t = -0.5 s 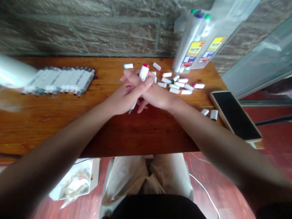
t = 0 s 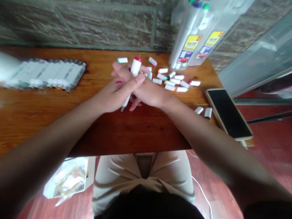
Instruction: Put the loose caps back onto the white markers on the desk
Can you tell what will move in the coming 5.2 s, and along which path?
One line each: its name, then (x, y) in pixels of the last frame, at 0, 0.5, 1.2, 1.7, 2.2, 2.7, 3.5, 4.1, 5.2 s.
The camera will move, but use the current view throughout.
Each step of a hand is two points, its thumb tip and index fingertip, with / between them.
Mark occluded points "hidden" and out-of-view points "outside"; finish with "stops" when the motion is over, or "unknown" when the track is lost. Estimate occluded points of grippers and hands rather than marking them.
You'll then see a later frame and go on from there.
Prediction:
white marker with a pink-red end: (131, 82) (147, 65) (171, 40) (169, 36) (169, 46) (146, 75) (146, 69) (141, 79) (146, 60)
right hand: (115, 66)/(108, 71) (113, 57)/(110, 70) (173, 1)/(152, 31) (152, 19)/(147, 47) (157, 30)/(153, 36) (137, 67)/(134, 68) (139, 72)/(134, 62) (137, 80)/(132, 77) (139, 57)/(138, 45)

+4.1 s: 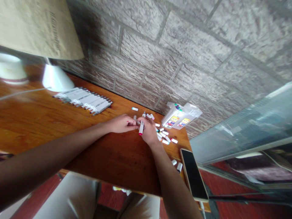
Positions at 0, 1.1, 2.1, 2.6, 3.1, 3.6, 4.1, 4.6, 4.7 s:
white marker with a pink-red end: (142, 126) (149, 120) (154, 120) (140, 126) (138, 129) (139, 130) (140, 129) (136, 133) (136, 134)
left hand: (138, 128)/(131, 130) (139, 123)/(133, 128) (141, 133)/(145, 126) (135, 127)/(133, 128) (134, 127)/(133, 130) (136, 125)/(136, 128) (138, 123)/(137, 125) (139, 122)/(139, 123) (139, 121)/(140, 122)
right hand: (139, 125)/(137, 123) (147, 118)/(148, 112) (150, 117)/(150, 119) (137, 124)/(139, 127) (134, 125)/(137, 130) (137, 123)/(142, 131) (138, 122)/(143, 130) (138, 125)/(137, 125) (138, 125)/(136, 123)

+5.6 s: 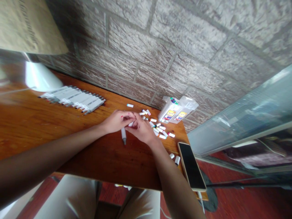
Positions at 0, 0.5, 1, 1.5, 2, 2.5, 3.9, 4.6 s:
left hand: (135, 120)/(135, 123) (135, 123)/(135, 126) (134, 125)/(133, 127) (133, 125)/(132, 128) (133, 126)/(133, 127) (133, 126)/(133, 127) (132, 127)/(130, 128) (133, 126)/(131, 128)
right hand: (127, 129)/(129, 116) (127, 127)/(128, 121) (127, 129)/(129, 123) stops

